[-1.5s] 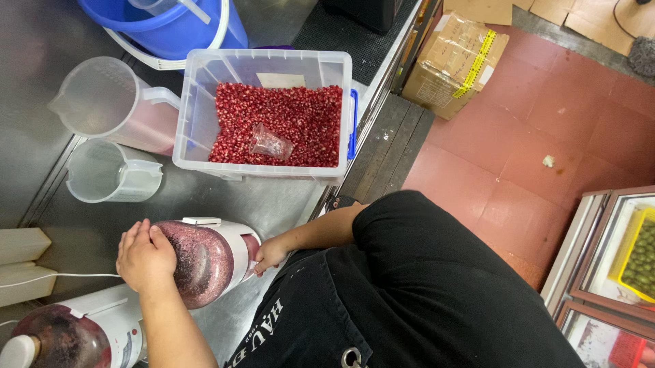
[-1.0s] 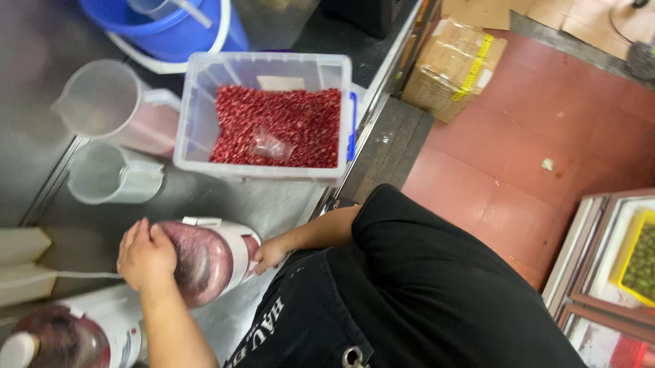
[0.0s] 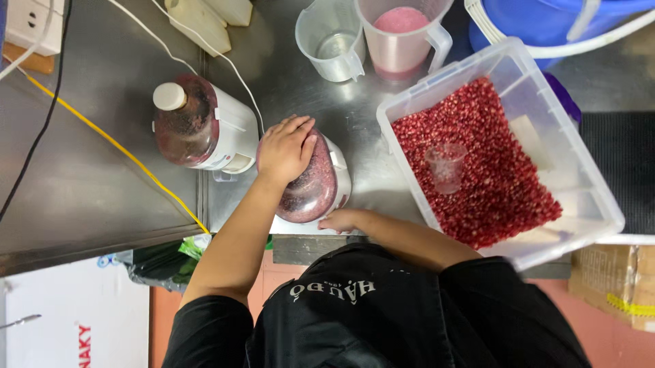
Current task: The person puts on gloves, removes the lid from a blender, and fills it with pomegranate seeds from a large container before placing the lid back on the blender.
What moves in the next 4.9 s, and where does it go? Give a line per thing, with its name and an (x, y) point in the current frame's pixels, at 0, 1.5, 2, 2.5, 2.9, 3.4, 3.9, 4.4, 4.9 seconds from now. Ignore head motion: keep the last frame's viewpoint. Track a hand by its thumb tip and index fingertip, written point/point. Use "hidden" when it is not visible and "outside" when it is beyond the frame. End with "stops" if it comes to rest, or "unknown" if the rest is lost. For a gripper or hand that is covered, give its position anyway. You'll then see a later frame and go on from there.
clear juice collecting cup: hidden (332, 201) (332, 203) (355, 211) (373, 214) (376, 105) outside outside (384, 30)
right hand: (321, 226)/(320, 227) (338, 213)/(335, 220) (341, 214)/(339, 221) (368, 235)/(365, 243) (381, 240)/(379, 253) (394, 138)/(385, 155) (359, 10)/(350, 26) outside outside/(399, 6)

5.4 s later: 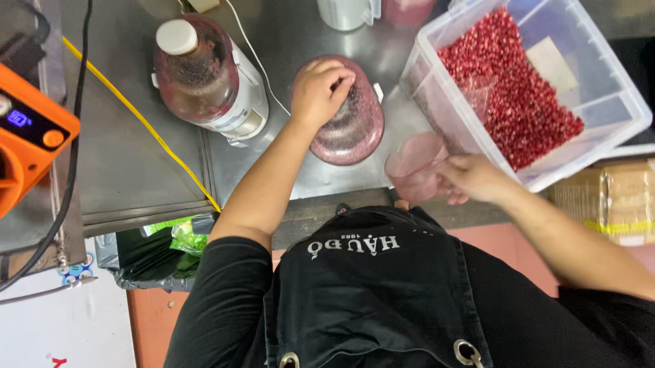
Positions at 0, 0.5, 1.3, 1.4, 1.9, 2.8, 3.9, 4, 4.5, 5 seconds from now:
clear juice collecting cup: (418, 168) (346, 169) (353, 166) (354, 166) (359, 164) hidden hidden hidden hidden hidden
left hand: (352, 79)/(350, 76) (303, 63)/(317, 62) (282, 107)/(291, 86) (277, 104)/(292, 87) (296, 165)/(285, 157) (519, 239)/(508, 231) outside outside outside outside
right hand: (436, 162)/(437, 179) (363, 177)/(364, 176) (381, 64)/(355, 65) (381, 61)/(352, 66) (446, 218)/(442, 219) outside outside outside outside outside

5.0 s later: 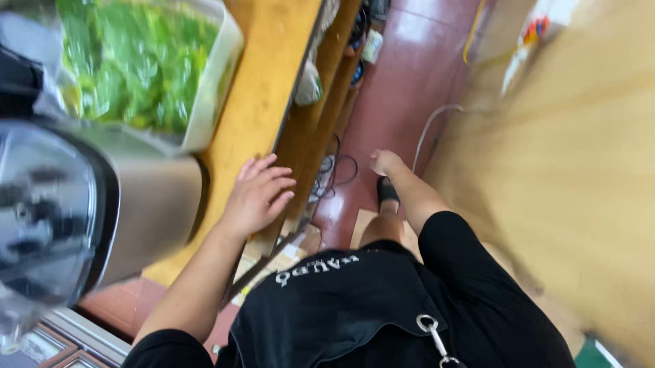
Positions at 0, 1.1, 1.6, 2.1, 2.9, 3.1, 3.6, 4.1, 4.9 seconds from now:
white disposable glove: hidden hidden hidden hidden hidden (342, 108) (329, 217) outside outside
left hand: (289, 196)/(290, 184) (253, 188)/(252, 181) unknown
right hand: (370, 162)/(371, 156) (338, 101)/(336, 93) (307, 60)/(303, 46) (309, 52)/(303, 44) (320, 51)/(308, 51) (350, 93)/(339, 96) (318, 185)/(307, 192) outside outside

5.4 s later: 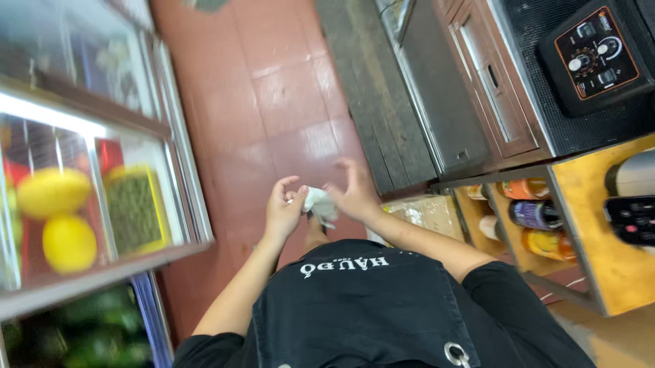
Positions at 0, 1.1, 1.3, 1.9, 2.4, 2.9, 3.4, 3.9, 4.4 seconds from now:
white disposable glove: (319, 204) outside outside outside outside outside outside outside outside
left hand: (305, 185)/(298, 175) outside outside outside outside outside outside outside outside
right hand: (327, 182)/(336, 160) outside outside outside outside outside outside outside outside

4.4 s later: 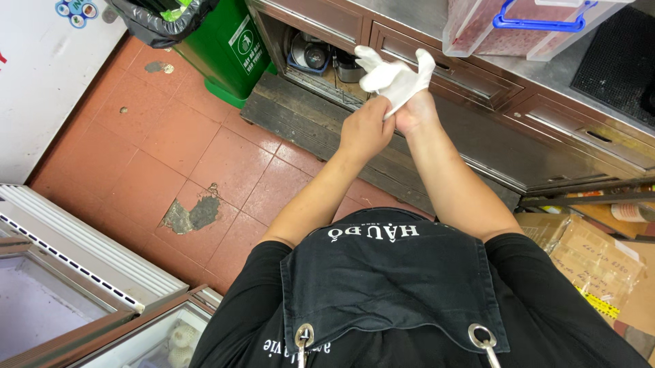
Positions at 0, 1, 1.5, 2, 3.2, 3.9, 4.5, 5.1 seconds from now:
white disposable glove: (395, 78) (380, 71) hidden hidden hidden hidden hidden hidden
left hand: (392, 116)/(386, 112) (372, 112)/(365, 112) (369, 123)/(361, 125) (352, 51)/(343, 58) outside outside outside outside
right hand: (422, 53)/(380, 61) (376, 57)/(366, 36) (393, 45)/(373, 46) outside outside outside outside outside

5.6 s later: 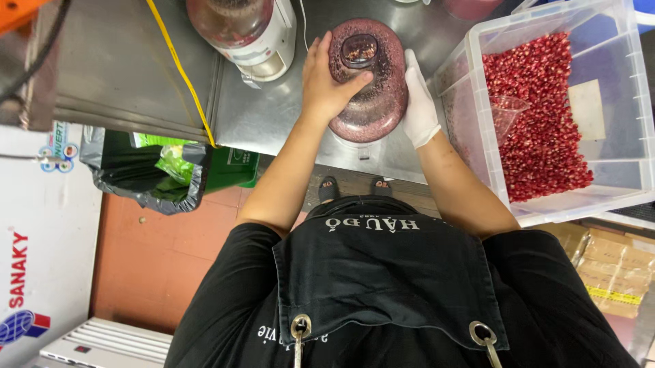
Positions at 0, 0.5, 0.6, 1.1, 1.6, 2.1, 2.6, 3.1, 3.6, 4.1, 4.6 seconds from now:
clear pulp-stained juicer lid: (365, 81) (357, 83) (350, 84) (279, 92) (262, 119) (251, 123) (254, 116) (255, 114) (251, 127) (265, 118) (270, 105)
left hand: (369, 76)/(326, 32) (344, 46)/(321, 25) (325, 46)/(306, 28) (262, 80)/(283, 62) (240, 111)/(269, 85) (223, 113)/(262, 86) (223, 106)/(271, 87) (223, 99)/(271, 80) (219, 110)/(265, 87) (235, 103)/(278, 80) (242, 94)/(291, 79)
right hand: (412, 70)/(407, 51) (411, 52)/(393, 25) (416, 36)/(388, 16) (408, 25)/(390, 24) (324, 39)/(341, 41) (341, 142)/(335, 116) (329, 144)/(332, 126) (341, 141)/(347, 136) (344, 148)/(358, 140) (348, 120)/(352, 121) (378, 65)/(367, 83)

